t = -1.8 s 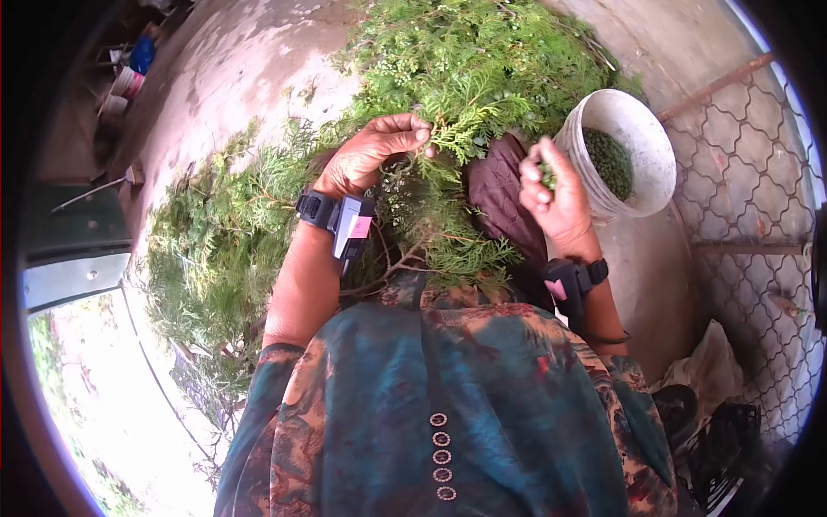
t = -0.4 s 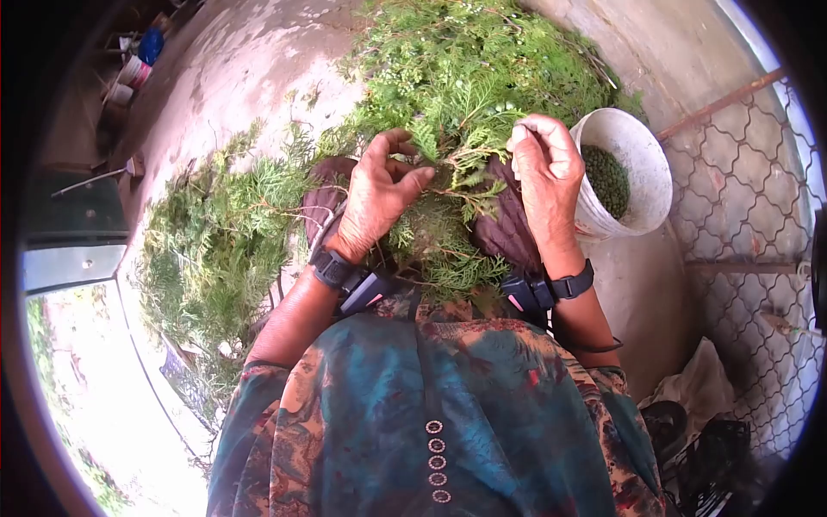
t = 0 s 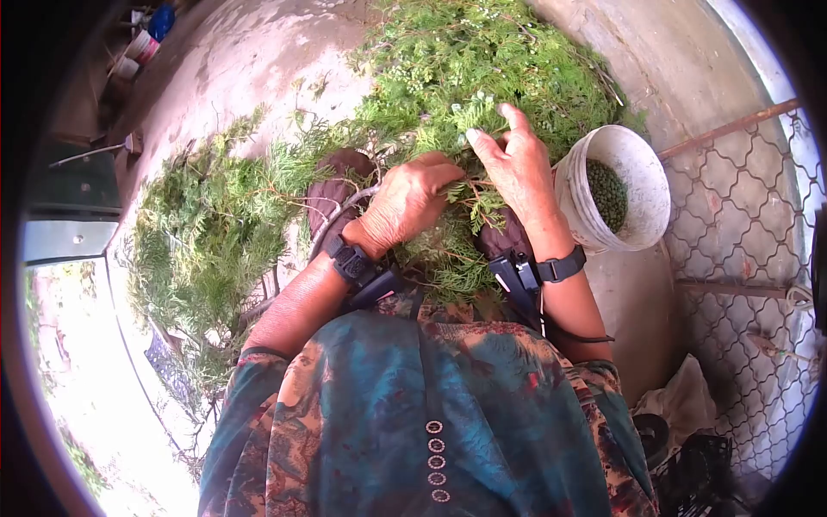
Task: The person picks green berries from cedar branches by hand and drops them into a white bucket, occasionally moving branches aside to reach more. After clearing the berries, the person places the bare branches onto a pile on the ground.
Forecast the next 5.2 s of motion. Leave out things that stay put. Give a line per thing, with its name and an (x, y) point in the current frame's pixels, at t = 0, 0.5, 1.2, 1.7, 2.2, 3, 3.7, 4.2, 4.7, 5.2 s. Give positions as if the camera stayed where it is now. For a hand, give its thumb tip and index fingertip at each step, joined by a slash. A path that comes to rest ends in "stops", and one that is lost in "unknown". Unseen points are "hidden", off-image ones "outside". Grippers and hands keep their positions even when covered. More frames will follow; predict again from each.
cedar branch with green berries: (460, 194) (459, 184) (449, 174) (453, 176) (453, 175) (453, 177) (473, 186) (463, 182) (472, 183) (467, 210)
left hand: (442, 192)/(461, 175) (466, 148)/(455, 129) (453, 142)/(457, 138) (462, 141)/(464, 142) (456, 134)/(456, 140) (460, 135)/(459, 145) (449, 185)/(469, 168) (451, 164)/(447, 141) (447, 178)/(463, 160) (465, 197)/(473, 184)
right hand: (476, 135)/(505, 113) (477, 141)/(482, 130) (467, 128)/(475, 105) (484, 131)/(477, 124) (577, 104)/(564, 98) (490, 131)/(493, 137) (530, 97)/(519, 104) (476, 153)/(476, 143) (520, 135)/(516, 142) (476, 152)/(477, 148)

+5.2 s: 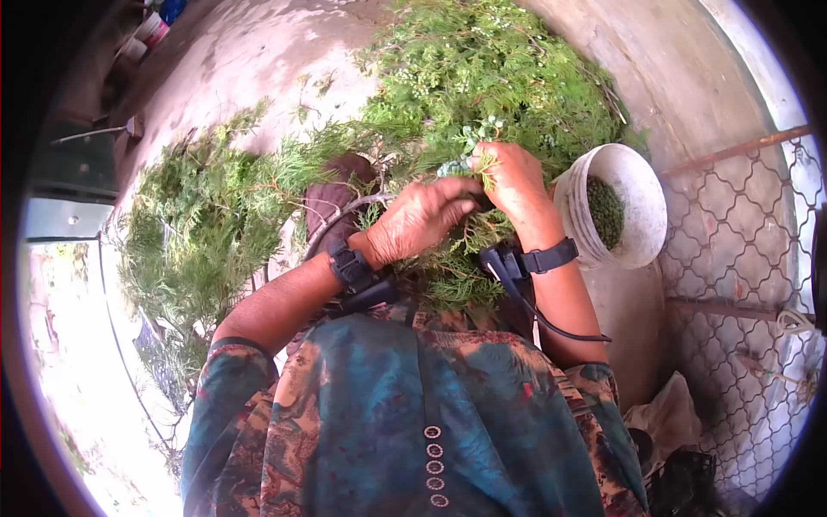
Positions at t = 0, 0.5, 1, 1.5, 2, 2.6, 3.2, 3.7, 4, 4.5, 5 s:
cedar branch with green berries: (468, 222) (459, 198) (452, 185) (428, 176) (434, 176) (412, 165) (409, 185) (405, 189) (410, 191) (415, 209) (414, 204)
left hand: (468, 210)/(476, 197) (438, 196)/(425, 185) (428, 179)/(425, 165) (403, 180)/(400, 154) (409, 182)/(408, 157) (383, 183)/(381, 156) (398, 162)/(383, 174) (394, 195)/(384, 176) (392, 196)/(391, 172) (402, 191)/(400, 172) (403, 195)/(398, 177)
right hand: (480, 165)/(482, 160) (476, 175)/(486, 161) (471, 160)/(485, 150) (478, 148)/(475, 145) (447, 153)/(459, 134) (426, 155)/(437, 149) (423, 184)/(431, 183) (424, 186)/(430, 183) (454, 171)/(461, 148) (413, 190)/(410, 163) (420, 186)/(415, 170)

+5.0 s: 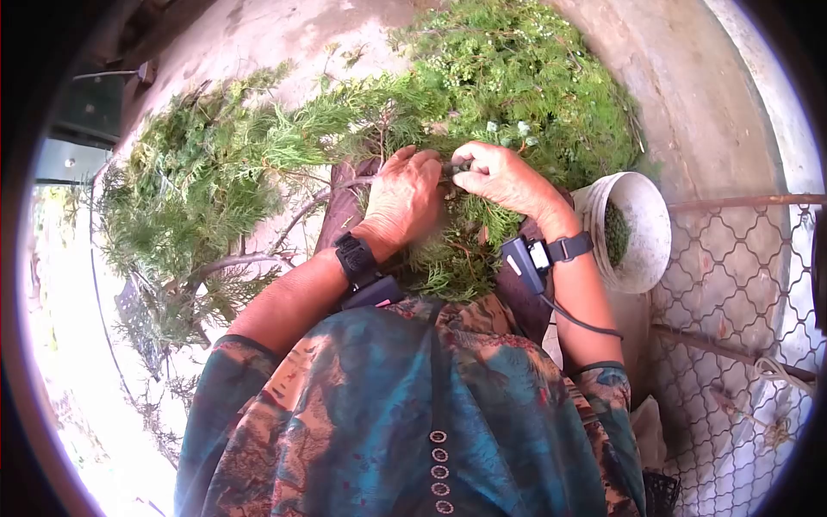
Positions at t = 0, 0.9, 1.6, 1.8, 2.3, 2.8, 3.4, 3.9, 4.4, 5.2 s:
cedar branch with green berries: (450, 199) (448, 199) (451, 204) (451, 205) (450, 201) (451, 201) (450, 203) (462, 187) (467, 188) (454, 187)
right hand: (461, 183)/(457, 165) (463, 176)/(461, 167) (454, 186)/(452, 160) (455, 172)/(461, 169) (456, 178)/(458, 164) (460, 180)/(463, 165) (461, 179)/(467, 166) (670, 200)/(670, 190) (557, 154)/(555, 150) (470, 168)/(481, 160)

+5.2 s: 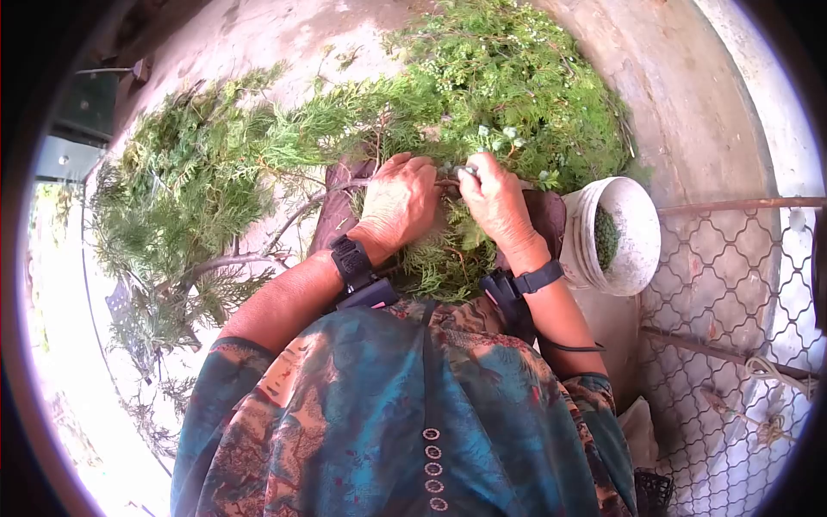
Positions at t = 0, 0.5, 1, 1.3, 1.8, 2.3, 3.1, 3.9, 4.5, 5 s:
cedar branch with green berries: (447, 191) (451, 192) (451, 203) (449, 206) (450, 208) (452, 207) (454, 197) (453, 202) (456, 196) (460, 195)
handful of green berries: hidden hidden hidden hidden hidden hidden hidden hidden (501, 175) (563, 171)
right hand: (463, 172)/(474, 164) (483, 158)/(474, 160) (444, 176)/(453, 175) (446, 183)/(455, 178) (450, 184)/(454, 178) (453, 180)/(465, 177) (464, 177)/(467, 173) (464, 186)/(468, 178) (489, 177)/(487, 170) (584, 177)/(569, 161)

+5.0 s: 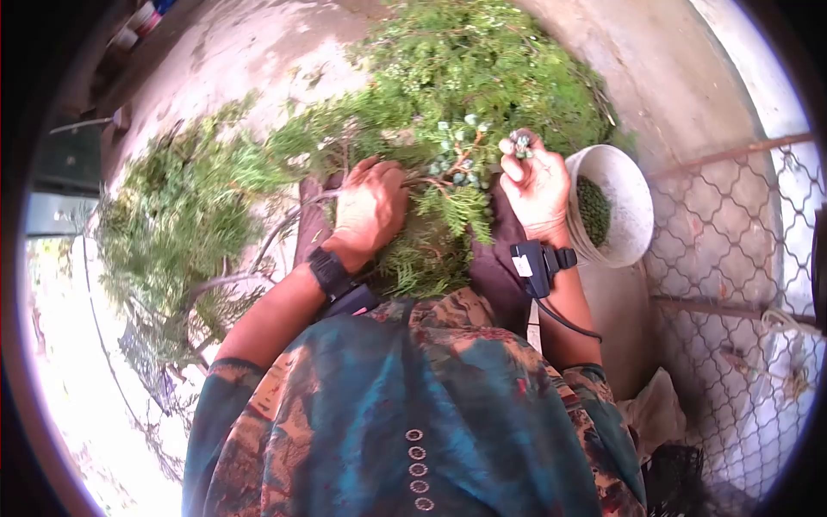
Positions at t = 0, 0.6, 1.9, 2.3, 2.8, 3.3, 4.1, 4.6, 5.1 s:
cedar branch with green berries: (424, 189) (424, 189) (418, 190) (421, 196) (419, 191) (416, 186) (412, 185) (403, 179) (412, 166)
left hand: (404, 188)/(404, 175) (401, 193)/(405, 175) (400, 192)/(402, 177) (403, 196)/(403, 184) (401, 193)/(401, 180) (400, 188)/(400, 174) (403, 183)/(406, 165) (399, 173)/(404, 161) (408, 160)/(408, 154)
right hand: (544, 148)/(525, 135) (501, 152)/(498, 148) (432, 160)/(429, 158) (431, 173)/(442, 175) (486, 138)/(475, 133) (422, 217)/(424, 216) (418, 182)/(421, 186) (419, 172)/(426, 182) (430, 174)/(428, 178)

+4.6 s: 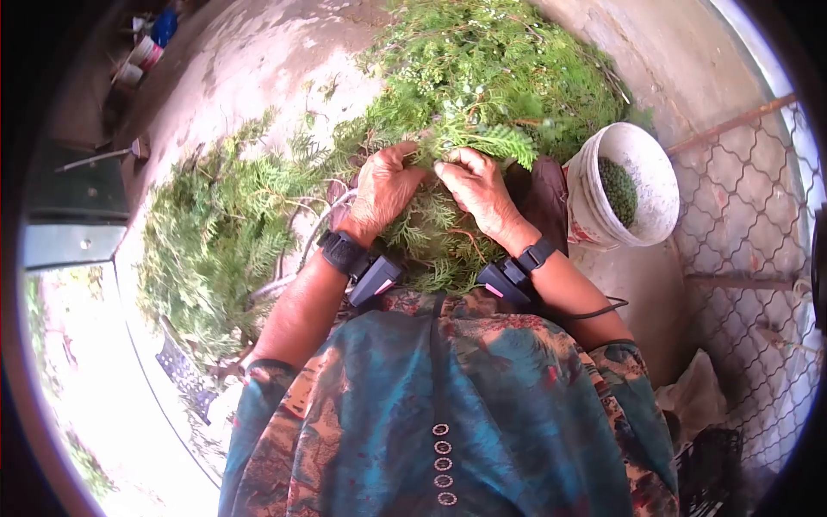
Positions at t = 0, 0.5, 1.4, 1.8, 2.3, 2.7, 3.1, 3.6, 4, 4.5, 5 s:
cedar branch with green berries: (426, 173) (433, 159) (436, 155) (430, 158) (432, 163) (441, 174) (454, 173) (451, 181) (456, 175) (462, 178) (464, 167)
handful of green berries: hidden hidden hidden hidden hidden (476, 167) (563, 180) (525, 174) (498, 170) (501, 154) (504, 162)
left hand: (422, 168)/(425, 156) (428, 154)/(428, 148) (417, 154)/(417, 136) (427, 155)/(434, 136) (428, 156)/(427, 145) (419, 174)/(419, 153) (424, 171)/(443, 150) (424, 182)/(448, 163) (427, 178)/(447, 159) (464, 149)/(456, 154) (458, 148)/(458, 147)
right hand: (440, 164)/(448, 173) (451, 164)/(450, 169) (456, 155)/(454, 154) (440, 142)/(452, 129) (450, 146)/(458, 136) (482, 174)/(471, 166) (573, 141)/(560, 163) (453, 145)/(455, 143) (488, 136)/(483, 140) (497, 121)/(488, 131) (499, 121)/(495, 128)

